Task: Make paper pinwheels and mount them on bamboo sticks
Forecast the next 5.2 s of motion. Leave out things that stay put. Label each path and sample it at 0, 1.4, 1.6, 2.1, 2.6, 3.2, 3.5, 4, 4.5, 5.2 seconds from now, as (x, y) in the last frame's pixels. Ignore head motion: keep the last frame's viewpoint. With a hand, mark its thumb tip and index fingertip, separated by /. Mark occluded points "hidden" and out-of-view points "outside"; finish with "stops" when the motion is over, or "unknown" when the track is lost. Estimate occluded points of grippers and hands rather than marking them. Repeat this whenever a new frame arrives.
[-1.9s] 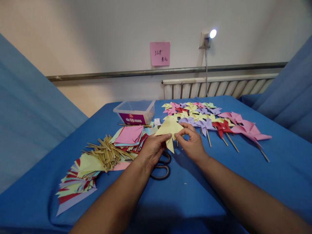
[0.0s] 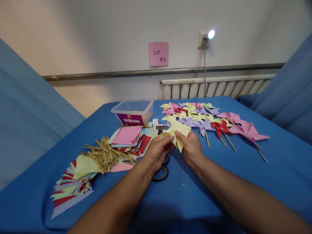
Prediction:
yellow paper pinwheel: (176, 133) (171, 134) (171, 134) (171, 134) (171, 135) (173, 144) (173, 141) (174, 135) (170, 133) (169, 134)
left hand: (175, 137)/(174, 133) (169, 135)/(169, 130) (170, 135)/(169, 131) (170, 135)/(169, 133) (171, 135)/(169, 133) (174, 146)/(175, 142) (174, 143)/(172, 142) (175, 136)/(174, 132) (169, 134)/(168, 131) (169, 134)/(170, 131)
right hand: (176, 131)/(178, 126) (174, 137)/(176, 140) (173, 137)/(176, 141) (173, 137)/(176, 140) (173, 137)/(176, 141) (174, 140)/(175, 132) (172, 141)/(174, 133) (175, 133)/(180, 129) (177, 132)/(179, 124) (173, 136)/(175, 138)

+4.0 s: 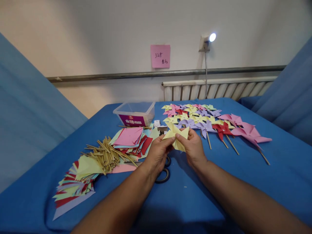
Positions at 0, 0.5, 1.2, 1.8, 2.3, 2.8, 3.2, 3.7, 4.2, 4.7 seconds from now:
yellow paper pinwheel: (176, 136) (172, 135) (171, 135) (173, 136) (173, 137) (173, 137) (173, 137) (173, 137) (175, 145) (174, 141)
left hand: (177, 137)/(175, 133) (171, 135)/(170, 132) (172, 135)/(172, 132) (174, 137)/(172, 136) (175, 138)/(172, 137) (175, 138)/(172, 137) (175, 138)/(173, 137) (175, 138)/(172, 137) (175, 147)/(175, 144) (175, 144)/(174, 142)
right hand: (177, 134)/(181, 130) (179, 133)/(181, 126) (175, 137)/(177, 139) (176, 136)/(179, 140) (176, 137)/(178, 140) (175, 137)/(178, 140) (175, 137)/(178, 141) (175, 137)/(178, 141) (176, 140)/(176, 132) (174, 140)/(176, 133)

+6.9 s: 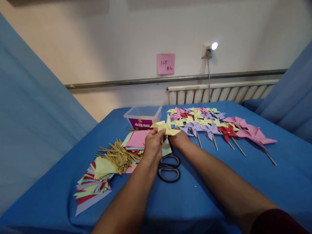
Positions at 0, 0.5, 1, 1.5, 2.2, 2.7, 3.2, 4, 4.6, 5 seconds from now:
yellow paper pinwheel: (166, 127) (166, 127) (166, 127) (165, 127) (170, 127) (170, 128) stops
left hand: (167, 129)/(164, 129) (167, 129)/(164, 128) (166, 128)/(163, 129) (166, 129)/(163, 129) (172, 128)/(168, 129) (173, 129)/(168, 130) stops
right hand: (169, 135)/(164, 133) (169, 134)/(166, 132) (170, 134)/(167, 131) (172, 132)/(170, 133) (180, 154)/(180, 156) (183, 157)/(182, 160) (182, 153)/(184, 155) (183, 151)/(183, 152) (186, 152)/(185, 154) (187, 159)/(185, 161)

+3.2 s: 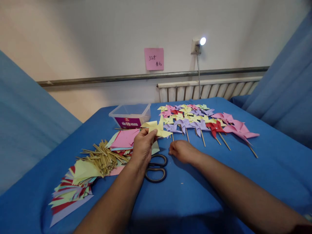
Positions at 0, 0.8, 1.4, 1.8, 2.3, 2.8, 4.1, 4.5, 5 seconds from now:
right hand: (170, 152)/(172, 155) (171, 150)/(172, 152) (173, 151)/(173, 153) (174, 158)/(173, 161) (172, 160)/(170, 163) (174, 155)/(173, 158) (175, 157)/(175, 159) (175, 156)/(175, 156) (178, 157)/(175, 158)

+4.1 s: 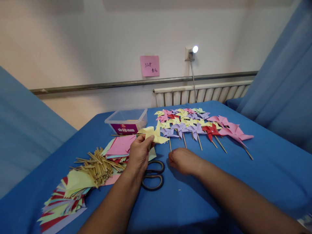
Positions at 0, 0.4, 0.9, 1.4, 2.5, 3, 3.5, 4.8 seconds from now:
yellow paper pinwheel: (154, 135) (154, 135) (155, 135) (154, 136) (164, 140) (164, 139) (165, 139) (168, 140)
left hand: (156, 135)/(153, 136) (156, 136)/(154, 135) (156, 137)/(153, 137) (156, 138)/(153, 139) (167, 143)/(165, 145) (167, 143)/(165, 145) (167, 144)/(166, 145) (169, 144)/(165, 141)

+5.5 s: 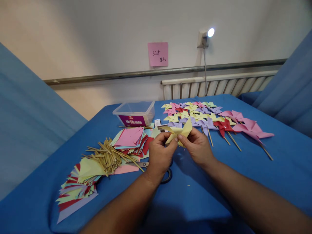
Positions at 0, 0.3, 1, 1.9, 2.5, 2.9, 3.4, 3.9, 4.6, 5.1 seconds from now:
yellow paper pinwheel: (179, 134) (179, 134) (183, 128) (183, 133) (169, 131) (168, 131) (140, 119) (139, 118) (153, 123) (152, 124)
bamboo stick: (136, 164) (136, 164) (136, 164) (136, 164) (136, 164) hidden hidden hidden (167, 163) (170, 163)
left hand: (179, 138)/(176, 138) (179, 138)/(176, 137) (178, 143)/(180, 133) (178, 142)/(181, 135) (172, 132)/(171, 133) (170, 132)/(166, 131) (140, 120)/(136, 121) (139, 120)/(134, 120) (154, 124)/(150, 124) (154, 125)/(151, 124)
right hand: (178, 136)/(178, 132) (178, 137)/(178, 133) (180, 131)/(181, 128) (183, 133)/(180, 132) (178, 136)/(173, 134) (177, 139)/(174, 138) (138, 170)/(138, 168) (134, 170)/(131, 166) (162, 158)/(162, 155) (165, 149)/(167, 151)

